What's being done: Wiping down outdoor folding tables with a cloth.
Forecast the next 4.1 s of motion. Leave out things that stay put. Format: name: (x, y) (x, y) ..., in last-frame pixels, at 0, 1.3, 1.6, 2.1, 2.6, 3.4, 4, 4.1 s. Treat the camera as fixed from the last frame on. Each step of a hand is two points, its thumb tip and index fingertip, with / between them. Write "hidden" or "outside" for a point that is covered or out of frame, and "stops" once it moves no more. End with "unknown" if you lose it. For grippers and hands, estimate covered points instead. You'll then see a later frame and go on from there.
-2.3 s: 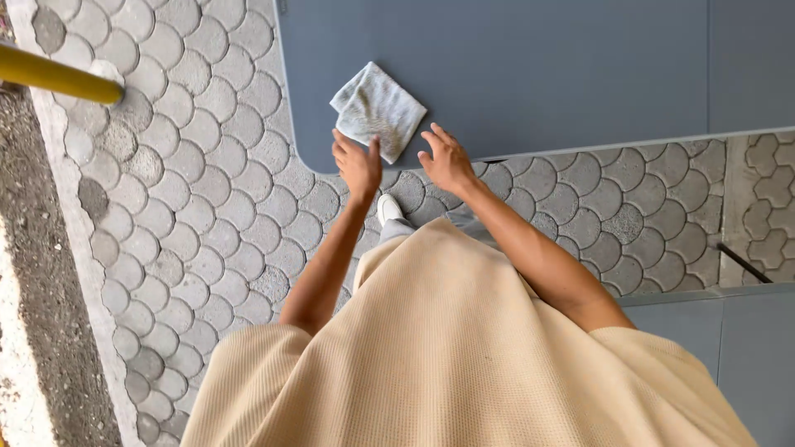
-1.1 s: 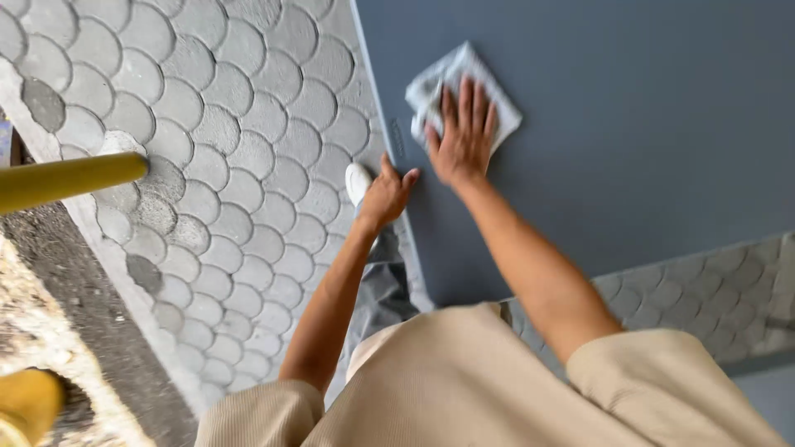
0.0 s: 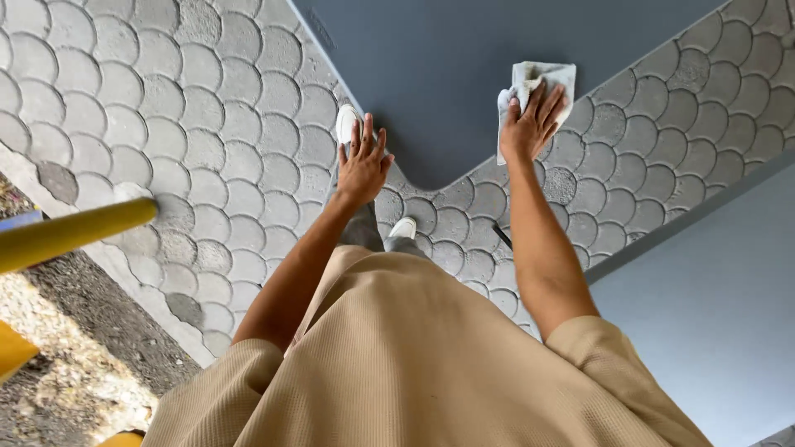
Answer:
folded white cloth: (537, 106) (403, 67) (378, 46) outside outside outside outside outside
left hand: (393, 153)/(382, 127) (282, 45)/(273, 17) outside outside outside outside outside outside
right hand: (509, 99)/(541, 81) (371, 69)/(406, 44) (342, 40)/(384, 21) outside outside outside outside outside

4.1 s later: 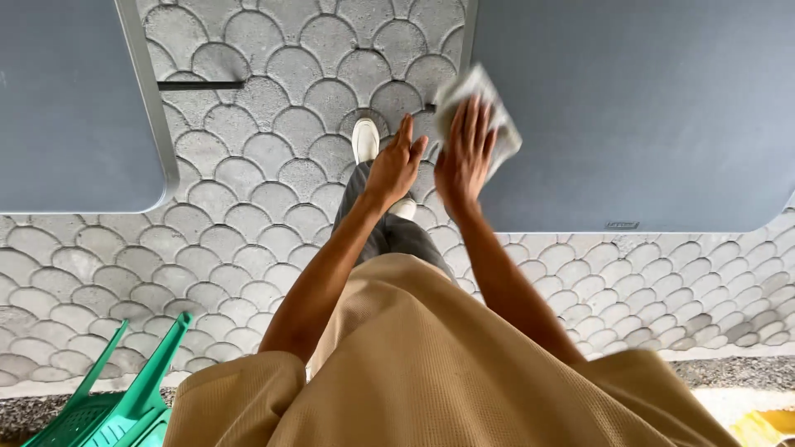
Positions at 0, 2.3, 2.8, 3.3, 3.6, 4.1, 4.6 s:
folded white cloth: (477, 122) (546, 18) (578, 196) (665, 154) (660, 174) (767, 167) hidden
left hand: (425, 141)/(409, 118) (486, 78)/(466, 45) (498, 218)/(496, 190) (508, 204)/(522, 169) (528, 193)/(548, 163) (655, 156)/(680, 123) (655, 141)/(674, 108)
right hand: (452, 140)/(466, 95) outside (562, 189)/(591, 175) (663, 121)/(686, 116) (631, 169)/(667, 157) (745, 156)/(777, 137) unknown

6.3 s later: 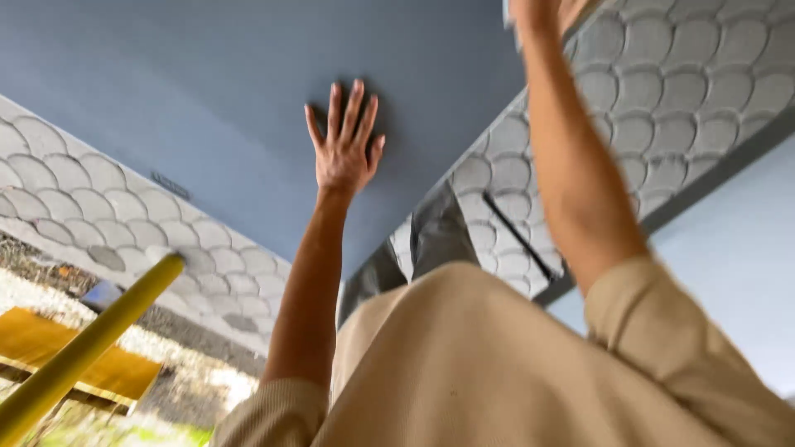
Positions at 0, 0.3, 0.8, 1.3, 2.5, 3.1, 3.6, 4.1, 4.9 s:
folded white cloth: hidden (411, 130) (420, 107) outside outside (514, 8) (513, 34) (512, 2) outside
left hand: (381, 135)/(372, 96) (372, 138)/(359, 101) (321, 125)/(288, 100) (212, 105)/(178, 93) (217, 115)/(183, 99) (356, 125)/(316, 107) (423, 99)/(393, 69) outside (482, 22)/outside

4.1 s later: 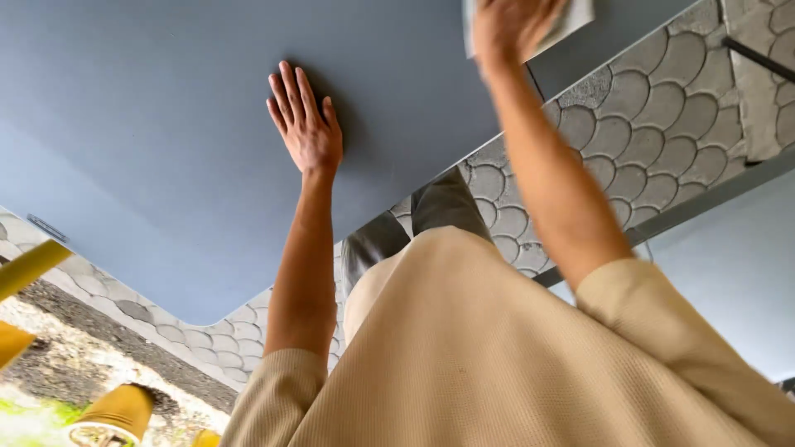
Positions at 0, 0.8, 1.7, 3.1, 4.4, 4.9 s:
folded white cloth: (372, 159) (371, 127) outside (429, 63) outside outside
left hand: (325, 98)/(297, 71) (349, 166)/(322, 140) (222, 66)/(182, 50) (219, 57)/(175, 29) outside (504, 1)/outside

